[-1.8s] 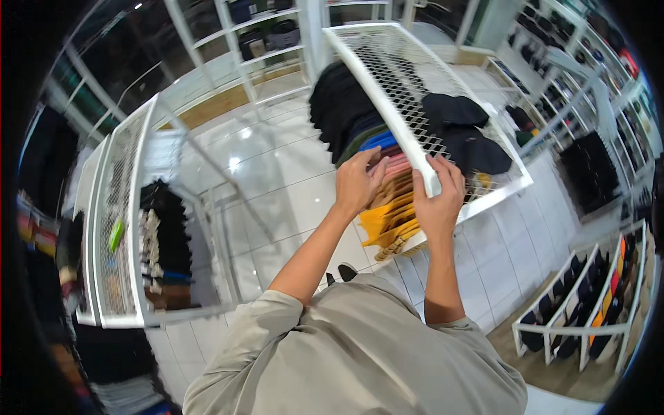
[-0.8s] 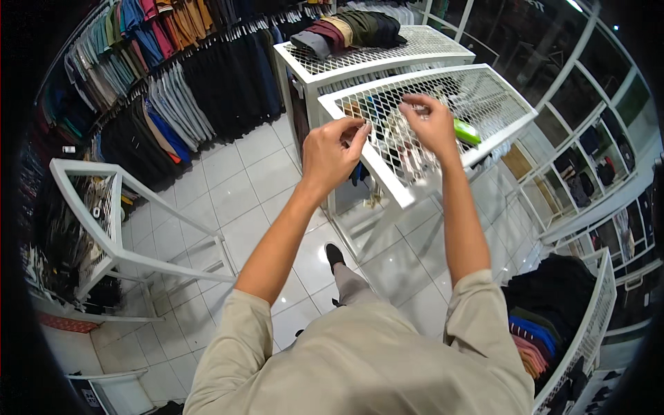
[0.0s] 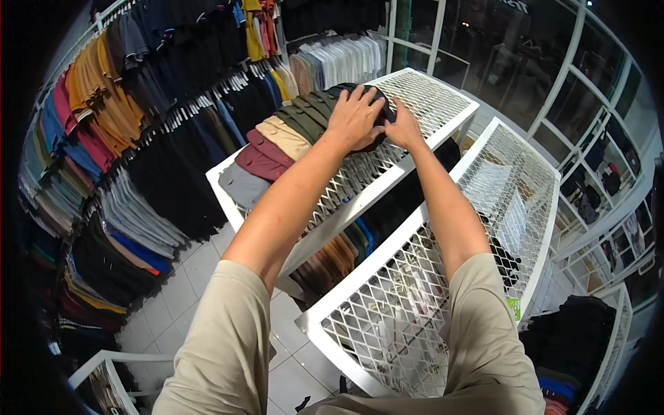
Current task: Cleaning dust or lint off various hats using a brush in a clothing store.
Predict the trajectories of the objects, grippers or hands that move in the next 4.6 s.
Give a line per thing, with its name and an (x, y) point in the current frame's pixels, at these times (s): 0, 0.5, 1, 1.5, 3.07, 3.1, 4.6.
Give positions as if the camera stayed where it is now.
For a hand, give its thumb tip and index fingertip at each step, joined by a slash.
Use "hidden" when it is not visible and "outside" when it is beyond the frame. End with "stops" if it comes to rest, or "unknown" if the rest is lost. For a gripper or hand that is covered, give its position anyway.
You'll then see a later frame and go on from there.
black cap with white lettering: (382, 106) (407, 67) (447, 112) (452, 345) outside outside outside
green cleaning brush: (514, 309) (514, 309) (514, 309) hidden outside outside outside
left hand: (378, 131)/(382, 101) (375, 140)/(377, 109) (350, 186)/(358, 162) (338, 310)/(374, 300) outside outside outside
right hand: (383, 119)/(395, 101) (429, 99)/(432, 90) (497, 161)/(495, 131) (506, 346)/(513, 327) outside outside outside

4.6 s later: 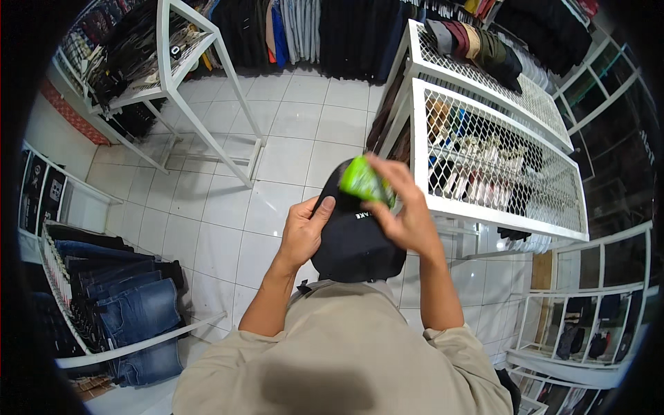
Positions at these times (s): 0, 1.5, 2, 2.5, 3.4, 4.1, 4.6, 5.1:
black cap with white lettering: (353, 230) (311, 210) (324, 236) (320, 243) (303, 232) (340, 236) (322, 228) (328, 235)
green cleaning brush: (365, 183) (363, 167) (327, 194) (305, 205) (298, 192) (309, 205) (319, 174) (314, 179)
left hand: (328, 196)/(343, 210) (264, 194)/(290, 195) (288, 226)/(295, 209) (298, 223)/(301, 208) (282, 225)/(284, 212) (309, 233)/(313, 210) (305, 227)/(304, 209) (314, 238)/(312, 215)
right hand: (368, 208)/(369, 162) (357, 184)/(365, 147) (335, 213)/(319, 170) (320, 208)/(315, 166) (313, 209)/(298, 172) (326, 224)/(301, 189) (336, 192)/(313, 158) (328, 204)/(305, 168)

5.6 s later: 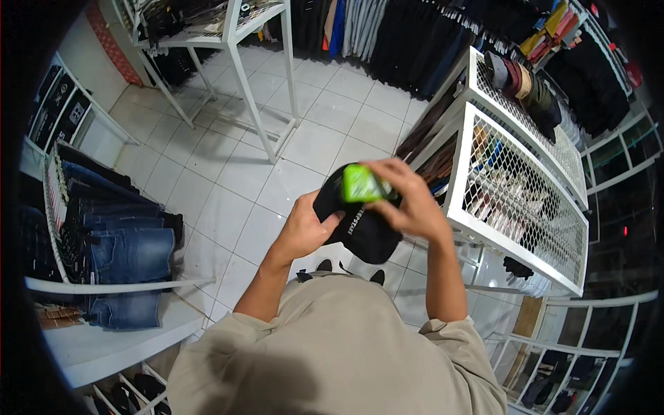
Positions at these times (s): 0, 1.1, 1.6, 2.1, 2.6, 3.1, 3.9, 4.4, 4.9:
black cap with white lettering: (361, 220) (442, 274) (457, 329) (469, 338) (461, 359) (457, 352) (477, 342) (451, 373) (443, 368)
green cleaning brush: (364, 185) (480, 263) (480, 338) (448, 367) (468, 368) (477, 358) (476, 380) (493, 373) (491, 362)
left hand: (340, 213)/(343, 199) (418, 277)/(447, 252) (443, 329)/(464, 313) (469, 330)/(468, 315) (469, 369)/(477, 353) (463, 336)/(465, 341) (466, 315)/(483, 321) (457, 353)/(473, 332) (428, 345)/(446, 337)
right hand: (381, 201)/(376, 161) (464, 282)/(496, 257) (474, 344)/(506, 331) (442, 375)/(472, 362) (455, 372)/(484, 363) (458, 368)/(488, 357) (475, 393)/(484, 367) (496, 381)/(498, 363) (497, 370)/(498, 348)

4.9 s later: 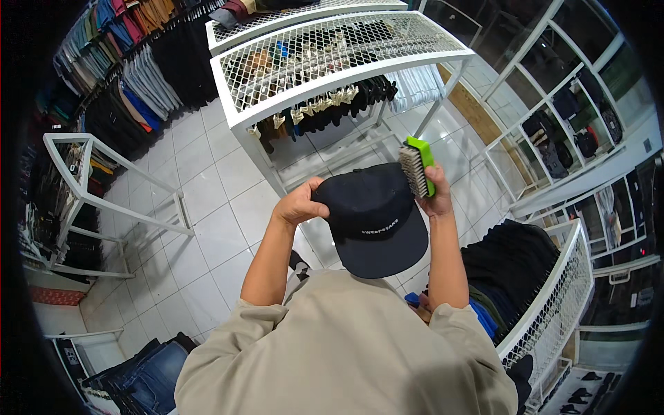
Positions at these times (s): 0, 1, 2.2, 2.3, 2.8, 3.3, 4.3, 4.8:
black cap with white lettering: (373, 218) (374, 205) (355, 192) (359, 204) (347, 203) (353, 191) (353, 202) (346, 200)
green cleaning brush: (417, 167) (398, 170) (387, 188) (377, 172) (363, 177) (394, 180) (376, 155) (368, 167)
left hand: (323, 215)/(341, 194) (365, 206)/(368, 193) (363, 209)/(361, 191) (364, 217)/(364, 198) (356, 214)/(356, 195) (356, 215)/(355, 185) (358, 221)/(356, 203) (356, 217)/(354, 198)
right hand: (430, 167)/(410, 152) (392, 179)/(405, 151) (385, 194)/(403, 162) (374, 188)/(388, 153) (362, 185)/(374, 150) (394, 179)/(390, 165) (364, 172)/(379, 141) (360, 185)/(373, 155)

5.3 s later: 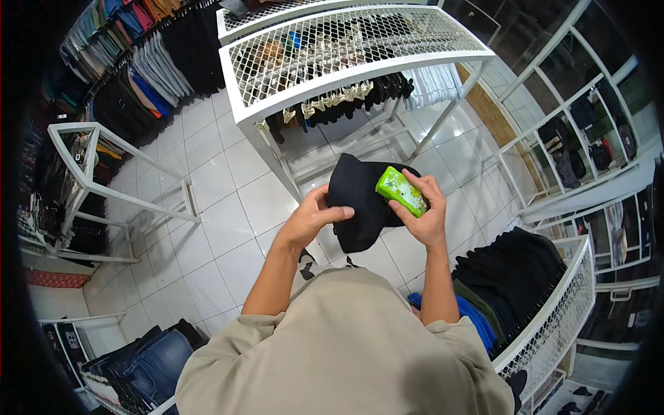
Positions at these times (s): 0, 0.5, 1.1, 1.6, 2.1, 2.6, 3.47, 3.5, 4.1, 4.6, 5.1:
black cap with white lettering: (363, 199) (355, 207) (349, 171) (368, 195) (326, 202) (258, 171) (192, 169) (194, 171) (185, 178) (168, 193) (179, 195)
green cleaning brush: (402, 192) (356, 182) (404, 203) (407, 180) (330, 171) (258, 132) (174, 144) (172, 156) (167, 179) (167, 158) (159, 159)
left hand: (355, 215)/(355, 194) (357, 214)/(357, 201) (332, 183)/(333, 168) (339, 190)/(344, 179) (287, 177)/(315, 190) (209, 155)/(247, 165) (161, 173)/(184, 181) (160, 174)/(183, 182) (153, 188)/(175, 195) (144, 211)/(164, 217) (152, 211)/(172, 223)
right hand: (392, 204)/(404, 172) (357, 202)/(367, 164) (394, 216)/(408, 190) (400, 195)/(409, 161) (341, 186)/(332, 147) (269, 150)/(248, 116) (185, 153)/(166, 133) (183, 155)/(164, 134) (177, 178)/(153, 164) (177, 171)/(156, 155) (166, 174)/(154, 153)

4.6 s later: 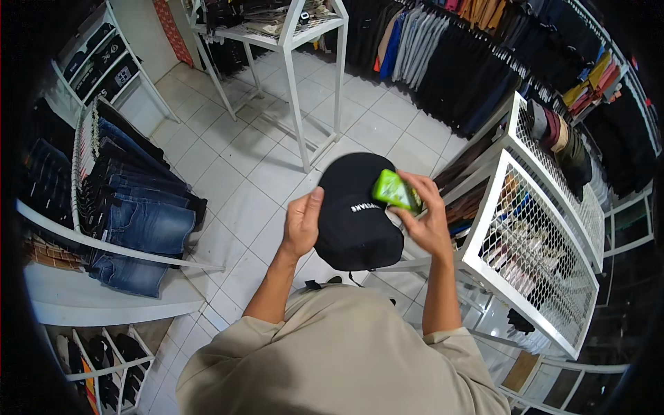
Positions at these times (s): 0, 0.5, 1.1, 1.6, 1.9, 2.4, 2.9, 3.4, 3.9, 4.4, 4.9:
black cap with white lettering: (358, 212) (362, 226) (387, 231) (390, 264) (391, 262) (387, 258) (396, 239) (387, 208) (385, 195) (391, 206) (388, 190)
green cleaning brush: (397, 192) (391, 181) (424, 213) (400, 237) (399, 224) (399, 219) (450, 224) (375, 260) (435, 232) (457, 196) (458, 225)
left hand: (321, 189)/(326, 215) (326, 198)/(326, 226) (349, 208)/(364, 214) (352, 252)/(379, 239) (368, 237)/(381, 224) (373, 239)/(382, 226) (379, 233)/(386, 223) (356, 190)/(372, 187) (348, 191)/(364, 186) (351, 192)/(373, 191) (349, 179)/(363, 169)
right hand: (388, 212)/(394, 174) (379, 201)/(393, 167) (423, 229)/(427, 199) (393, 260)/(394, 218) (399, 244)/(403, 206) (399, 235)/(407, 200) (431, 235)/(455, 212) (388, 266)/(379, 234) (415, 248)/(440, 212) (445, 203)/(464, 188) (470, 229)/(462, 203)

